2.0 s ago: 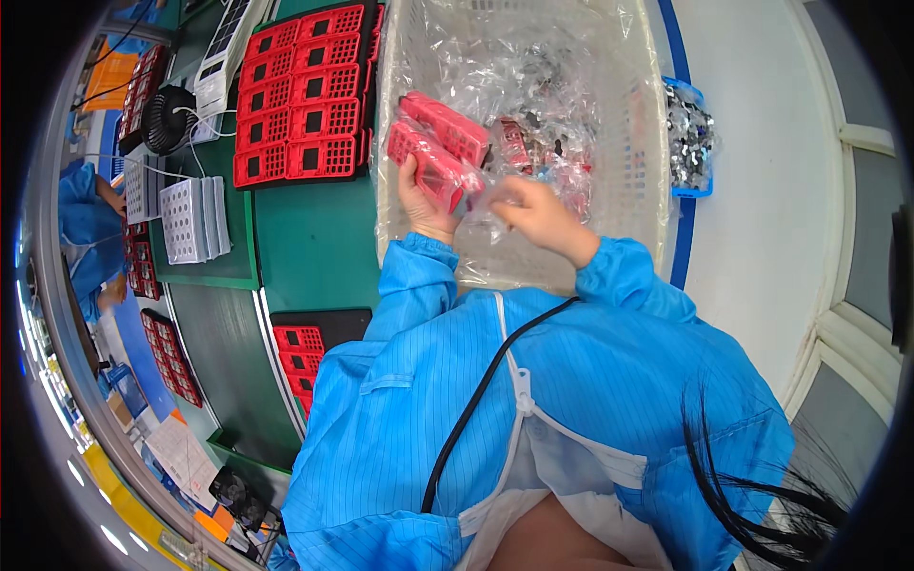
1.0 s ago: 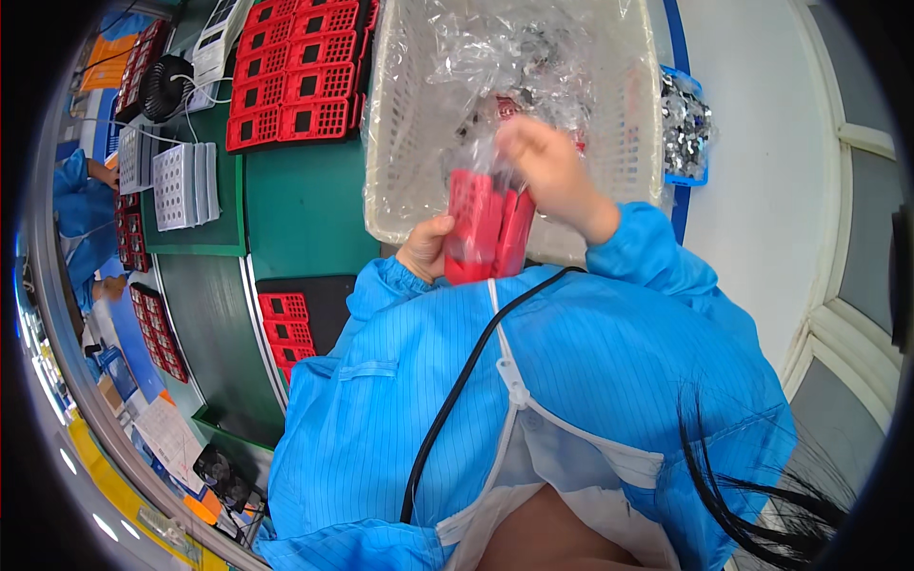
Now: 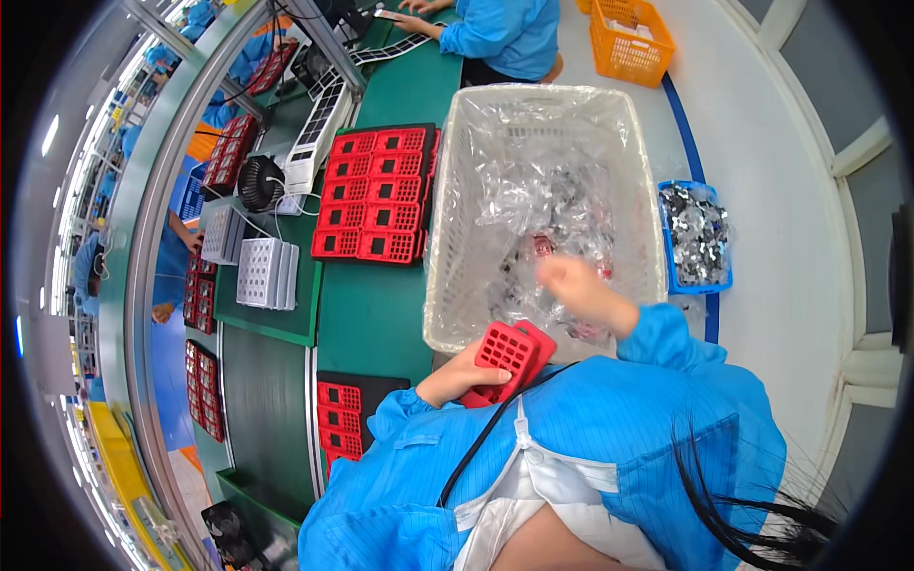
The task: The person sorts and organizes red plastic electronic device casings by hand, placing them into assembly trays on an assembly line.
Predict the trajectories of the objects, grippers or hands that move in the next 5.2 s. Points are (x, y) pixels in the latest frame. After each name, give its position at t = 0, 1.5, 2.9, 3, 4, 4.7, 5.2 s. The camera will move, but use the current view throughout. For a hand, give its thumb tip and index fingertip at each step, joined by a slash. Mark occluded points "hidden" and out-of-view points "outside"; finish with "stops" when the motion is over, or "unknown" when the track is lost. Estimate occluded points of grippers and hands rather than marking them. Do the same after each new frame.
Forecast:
red phone casing: (510, 360) (456, 271) (422, 406) (410, 421) (390, 461) (378, 416) (403, 398)
left hand: (508, 373)/(517, 340) (429, 268)/(435, 251) (403, 412)/(397, 391) (398, 431)/(398, 409) (428, 483)/(405, 479) (426, 462)/(413, 455) (423, 448)/(403, 436)
right hand: (531, 287)/(540, 292) (509, 300)/(510, 321) (419, 414)/(403, 388) (407, 438)/(392, 400) (390, 449)/(394, 451) (383, 430)/(382, 402) (398, 384)/(392, 387)

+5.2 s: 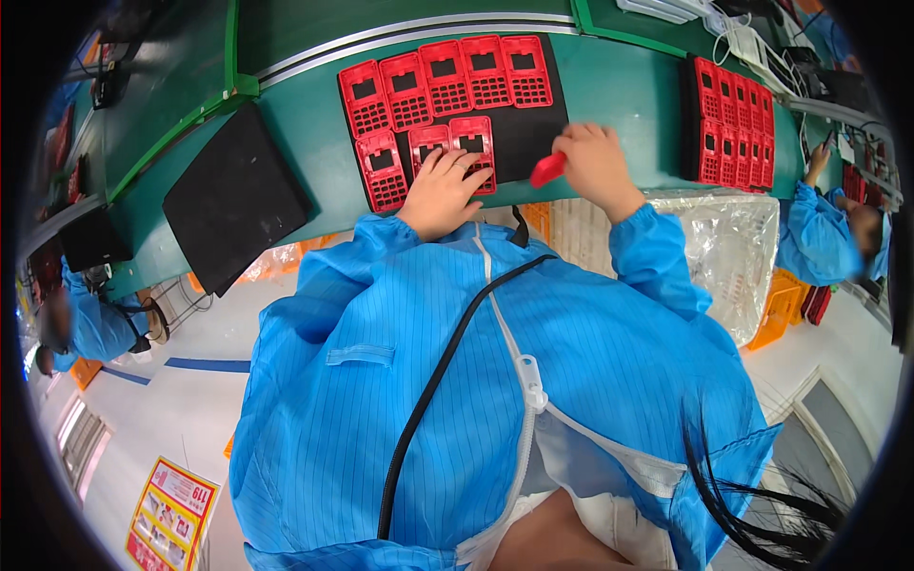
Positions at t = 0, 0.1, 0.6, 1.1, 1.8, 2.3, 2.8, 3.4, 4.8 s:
red phone casing: (548, 168) (544, 171) (498, 142) (506, 146) stops
red phone casing: hidden hidden hidden hidden hidden (644, 250) (683, 275) (673, 266) (608, 263)
red phone casing: hidden hidden hidden hidden hidden (650, 262) hidden hidden (625, 265)
left hand: (475, 200)/(487, 171) (470, 203)/(477, 170) (423, 211)/(416, 171) (458, 215)/(470, 179) (611, 254)/(618, 245) (616, 248)/(626, 236) (679, 272)/(684, 249) (685, 260)/(679, 242) (627, 233)/(617, 206)
right hand: (565, 159)/(553, 147) (558, 154)/(541, 136) (488, 199)/(480, 153) (550, 234)/(578, 208) (617, 238)/(623, 246) (661, 265)/(658, 261) (672, 283)/(667, 276) (681, 291)/(669, 283) (630, 265)/(620, 263)

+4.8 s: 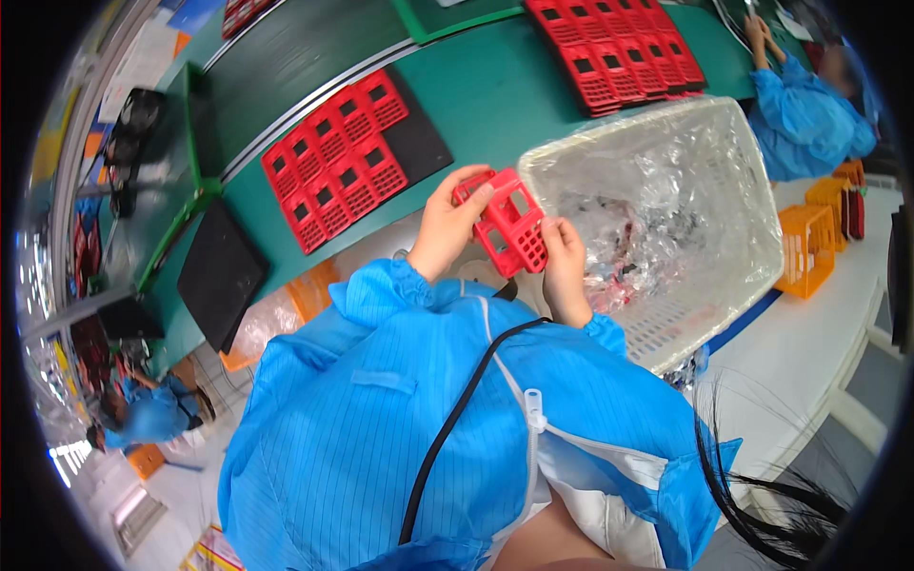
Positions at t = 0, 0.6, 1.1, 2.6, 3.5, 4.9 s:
red phone casing: (494, 226) (331, 231) (322, 244) (215, 333) (327, 256) (290, 175)
red phone casing: (520, 221) (411, 153) (412, 146) (414, 149) hidden hidden
black foam mat: (221, 274) (221, 274) (221, 274) (206, 282) (339, 153) (343, 164)
left hand: (490, 185)/(482, 167) (302, 227)/(310, 220) (292, 246)/(296, 242) (191, 332)/(198, 331) (294, 244)/(308, 240) (263, 159)/(273, 158)
right hand: (535, 223)/(529, 227) (444, 177)/(429, 159) (436, 186)/(418, 157) (242, 265)/(254, 245) (414, 135)/(432, 103) (440, 135)/(467, 117)

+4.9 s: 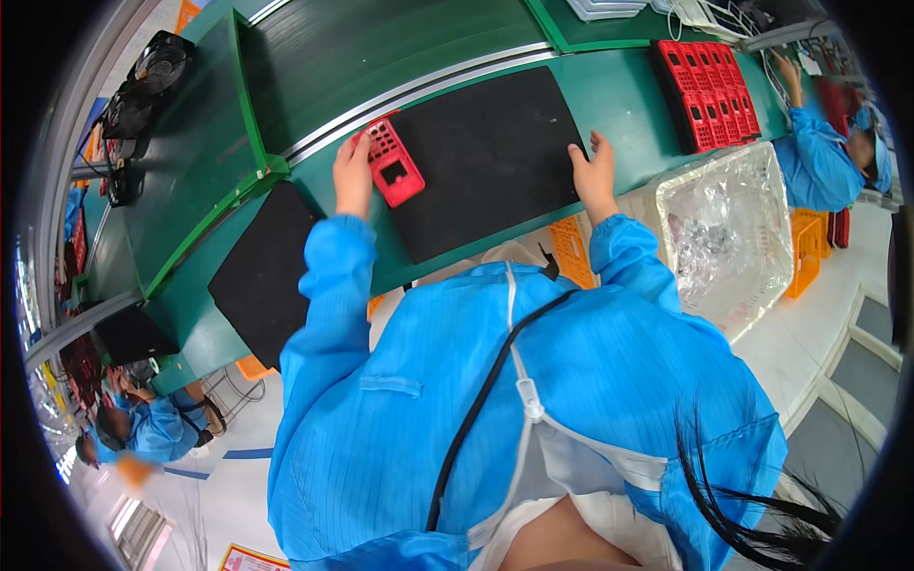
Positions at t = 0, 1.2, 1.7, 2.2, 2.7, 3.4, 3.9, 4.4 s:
red phone casing: (390, 161) (417, 158) (406, 152) (406, 135) stops
black foam mat: (483, 160) (507, 134) stops
left hand: (361, 138)/(367, 138) (422, 200)/(412, 158) (415, 183)/(403, 144) (662, 216)/(673, 189) (665, 217)/(667, 199) stops
right hand: (572, 147)/(593, 133) (603, 232)/(616, 218) (674, 273)/(679, 265) (652, 238)/(667, 234) (641, 242)/(637, 240) (660, 242)/(662, 247) (670, 229)/(675, 223) (660, 239)/(660, 237)

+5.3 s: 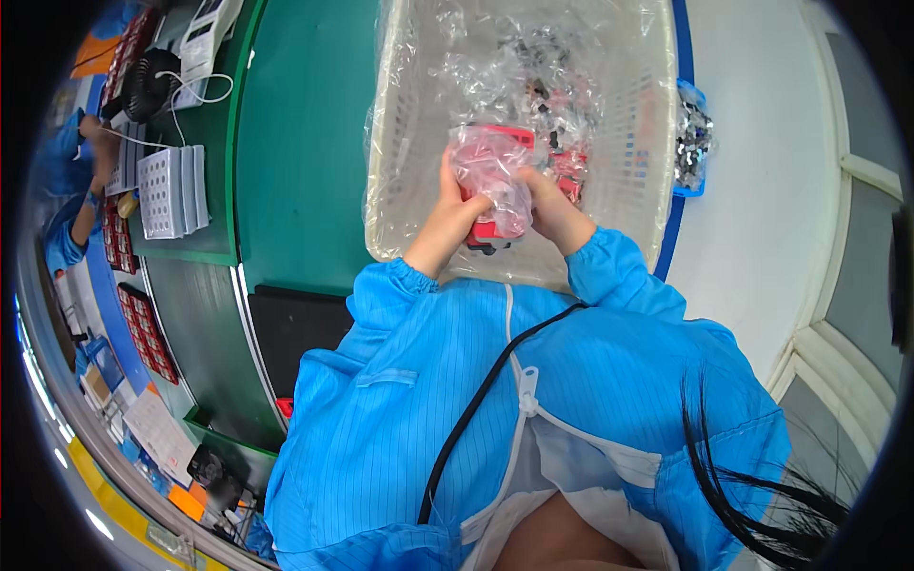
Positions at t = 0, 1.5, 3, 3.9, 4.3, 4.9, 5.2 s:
stack of red phone casings: (493, 183) (451, 303) (456, 302) (461, 330) (468, 335) (467, 342) (414, 212)
clear plastic bag: (490, 171) (429, 324) hidden hidden hidden hidden hidden
left hand: (494, 193)/(461, 144) (437, 283)/(515, 212) (392, 311)/(471, 264) (419, 374)/(489, 262) (421, 380)/(479, 267) (426, 379)/(482, 269) (349, 207)/(396, 162)
right hand: (511, 166)/(486, 166) (423, 283)/(426, 267) (442, 245)/(444, 219) (493, 284)/(503, 272) (532, 255)/(553, 248) (528, 188)/(534, 196) (521, 235)/(539, 243)

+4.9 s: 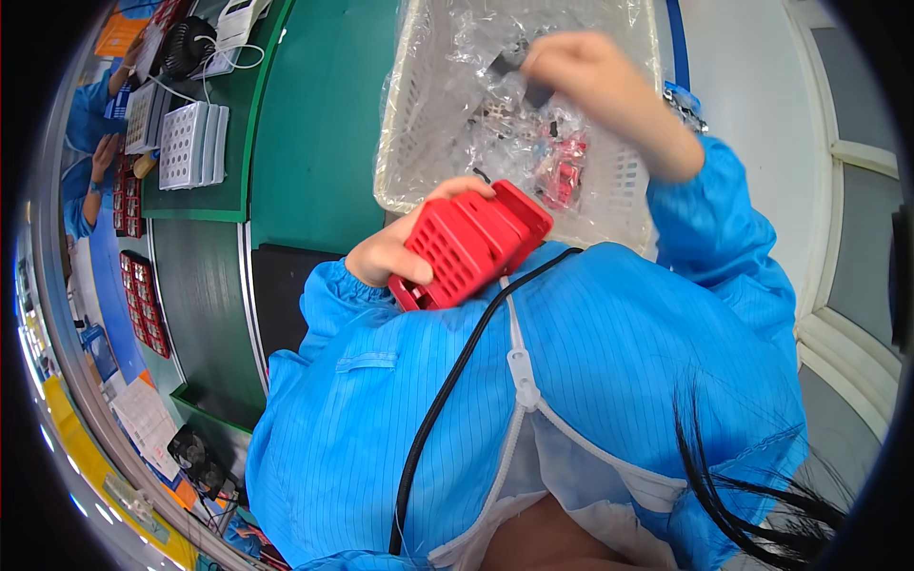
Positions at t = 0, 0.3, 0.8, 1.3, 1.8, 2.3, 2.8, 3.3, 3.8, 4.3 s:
stack of red phone casings: (468, 243) (423, 139) (413, 106) (433, 101) (425, 86) (441, 110) (435, 227) (396, 399) (392, 445) (324, 401)
red phone casing: hidden hidden hidden hidden hidden hidden hidden (352, 398) (287, 348) (287, 348)
red phone casing: hidden hidden hidden hidden hidden hidden hidden (332, 377) (257, 309) (294, 293)
left hand: (424, 269)/(484, 183) (367, 126)/(410, 99) (350, 99)/(392, 67) (368, 92)/(407, 61) (364, 84)/(407, 48) (378, 103)/(420, 68) (391, 231)/(413, 194) (371, 415)/(370, 383) (378, 457)/(377, 433) (312, 407)/(305, 394)
right hand: (521, 85)/(527, 105) (517, 135)/(535, 155) (487, 189)/(512, 193) (499, 158)/(511, 163) (494, 152)/(511, 163) (513, 155)/(525, 155) (453, 183)/(420, 193) (351, 404)/(326, 368) (277, 307)/(263, 313) (334, 317)/(296, 317)

